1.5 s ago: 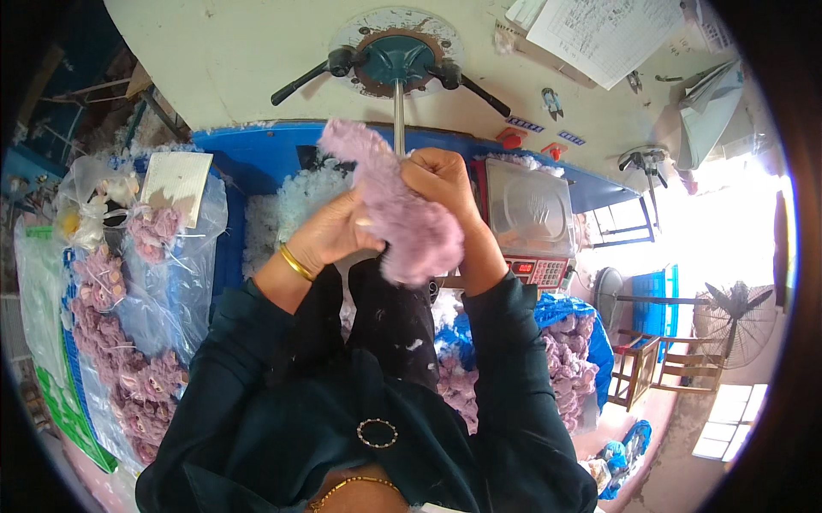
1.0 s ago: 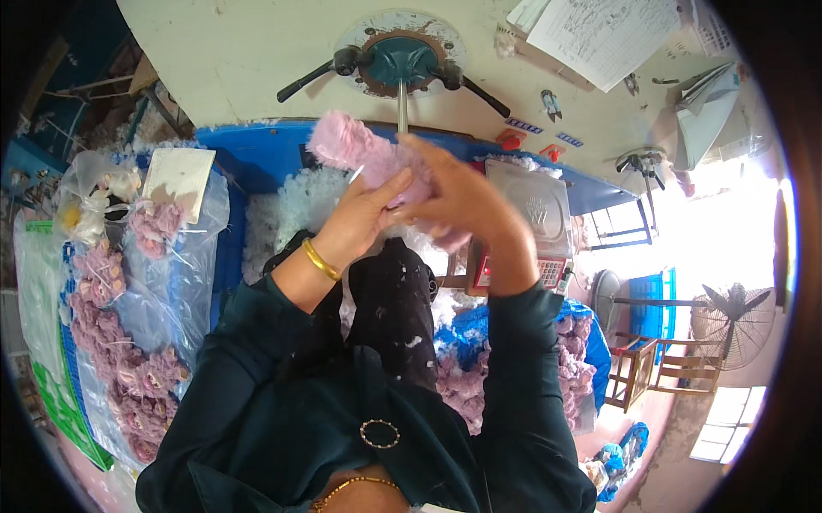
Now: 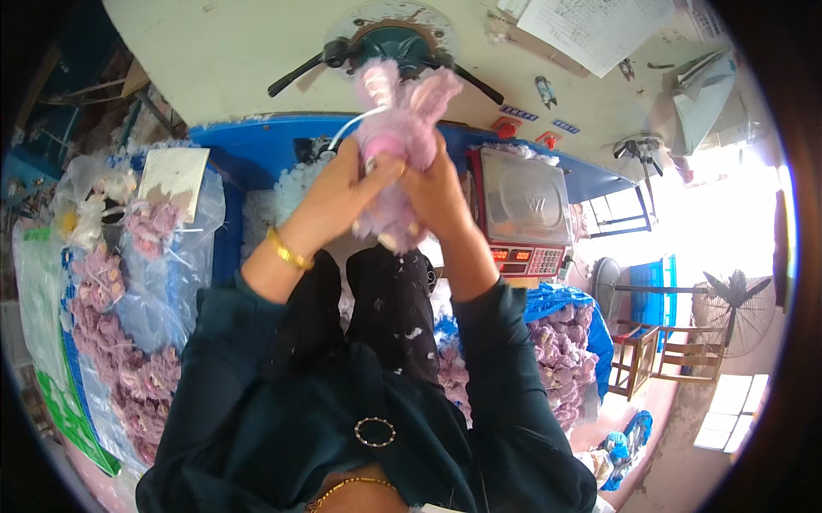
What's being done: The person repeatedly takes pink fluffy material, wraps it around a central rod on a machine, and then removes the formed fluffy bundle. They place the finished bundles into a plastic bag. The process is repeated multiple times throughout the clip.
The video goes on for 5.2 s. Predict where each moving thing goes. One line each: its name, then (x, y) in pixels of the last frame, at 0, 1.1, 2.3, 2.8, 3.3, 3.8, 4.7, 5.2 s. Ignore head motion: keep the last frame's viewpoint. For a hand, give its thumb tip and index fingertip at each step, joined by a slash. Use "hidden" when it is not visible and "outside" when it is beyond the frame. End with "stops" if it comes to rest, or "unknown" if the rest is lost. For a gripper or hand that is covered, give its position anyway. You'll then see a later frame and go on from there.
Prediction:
pink plush bunny doll: (394, 160) (520, 199) (423, 160) (569, 318) hidden hidden hidden hidden
pink plush bunny doll: hidden hidden hidden (161, 376) (260, 249) (387, 228) (379, 235) (390, 250)
left hand: (397, 166)/(377, 147) (297, 267)/(301, 263) (412, 206)/(379, 153) (174, 348)/(166, 345) (259, 278)/(246, 239) (363, 288)/(367, 251) (366, 270)/(371, 253) (367, 270)/(370, 233)
right hand: (381, 161)/(404, 125) (564, 194)/(563, 207) (395, 206)/(405, 155) (527, 297)/(528, 282) (365, 276)/(346, 268) (351, 222)/(373, 190) (377, 281)/(367, 246) (394, 288)/(384, 251)

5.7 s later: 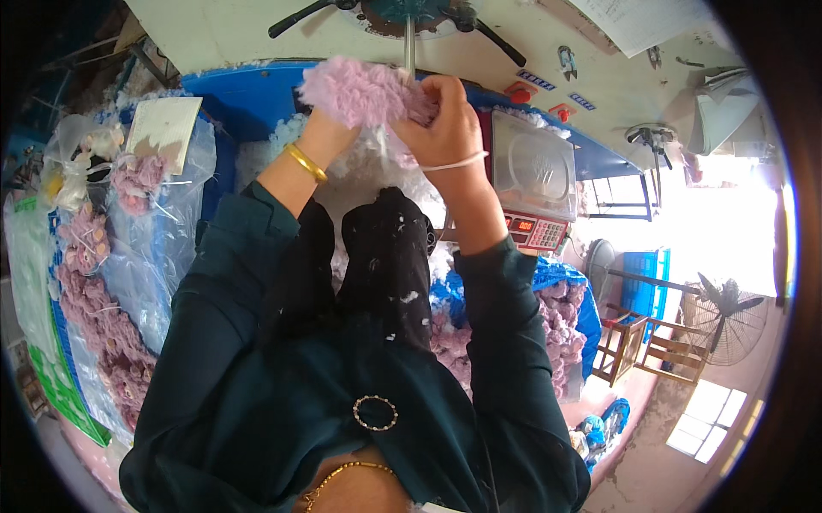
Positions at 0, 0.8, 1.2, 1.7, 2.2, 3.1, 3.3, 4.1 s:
pink plush bunny doll: (367, 100) (440, 106) (418, 107) (403, 174) (382, 157) (392, 87) (384, 93) (387, 138)
left hand: (376, 100)/(383, 90) (397, 150)/(394, 124) (415, 154)/(387, 125) (366, 148)/(385, 136) (361, 121)/(404, 127) (385, 103)/(400, 100) (411, 127)/(415, 117) (367, 145)/(395, 137)
right hand: (400, 114)/(427, 92) (408, 107)/(427, 88) (428, 56)/(435, 56) (431, 172)/(401, 166) (387, 168)/(413, 166) (399, 54)/(413, 62) (400, 50)/(417, 62) (401, 110)/(422, 121)

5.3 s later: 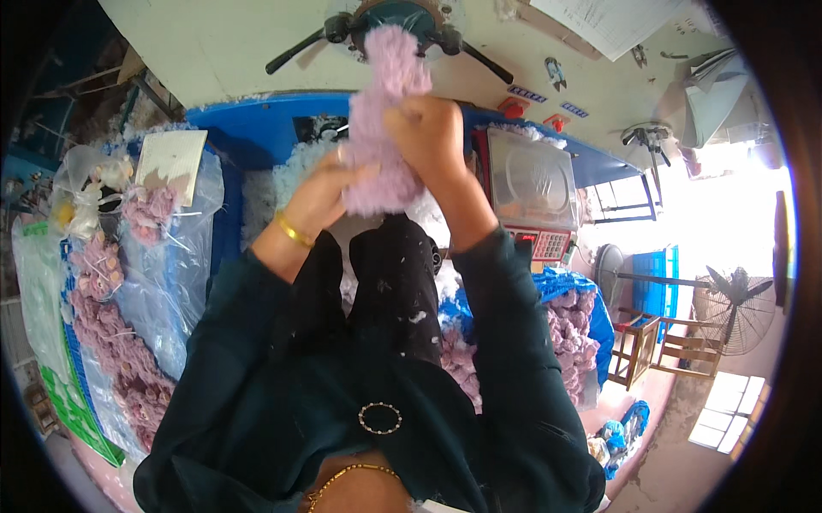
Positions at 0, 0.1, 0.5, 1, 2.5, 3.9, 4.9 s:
pink plush bunny doll: (383, 135) (387, 160) (425, 169) (421, 152) (540, 188) (532, 259) hidden
pink plush bunny doll: hidden hidden hidden hidden (140, 330) (190, 254) (396, 215)
left hand: (371, 172)/(387, 144) (359, 173)/(380, 155) (391, 147)/(422, 154) (431, 184)/(412, 146) (139, 315)/(138, 307) (159, 228)/(150, 233) (353, 214)/(362, 192)
right hand: (393, 120)/(413, 130) (398, 140)/(416, 153) (433, 132)/(437, 149) (416, 205)/(424, 141) (563, 167)/(570, 179) (521, 293)/(533, 282) (400, 231)/(385, 222)

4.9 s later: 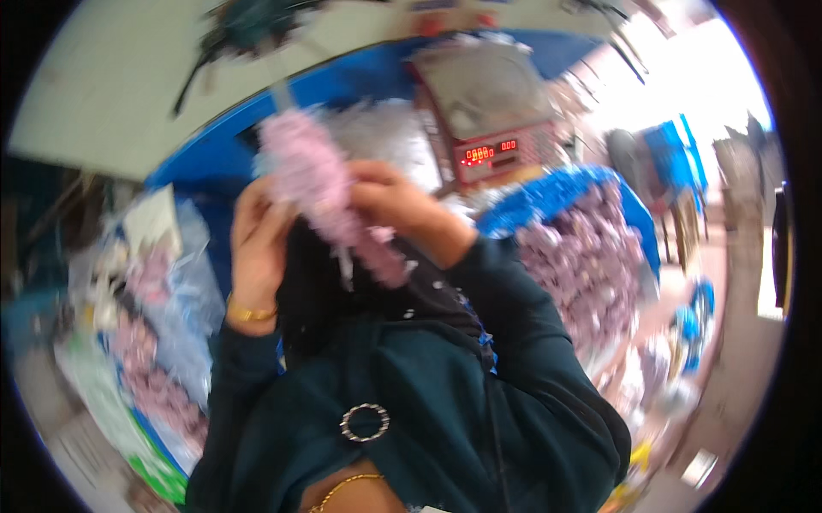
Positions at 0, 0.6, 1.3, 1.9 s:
pink plush bunny doll: (321, 186) (317, 235) (319, 203) (301, 181)
left hand: (276, 207)/(280, 183) (300, 195)/(305, 191) (305, 216)/(311, 198) (286, 180)/(291, 153)
right hand: (332, 198)/(318, 197) (357, 254)/(328, 239) (354, 231)/(330, 220) (317, 183)/(316, 160)

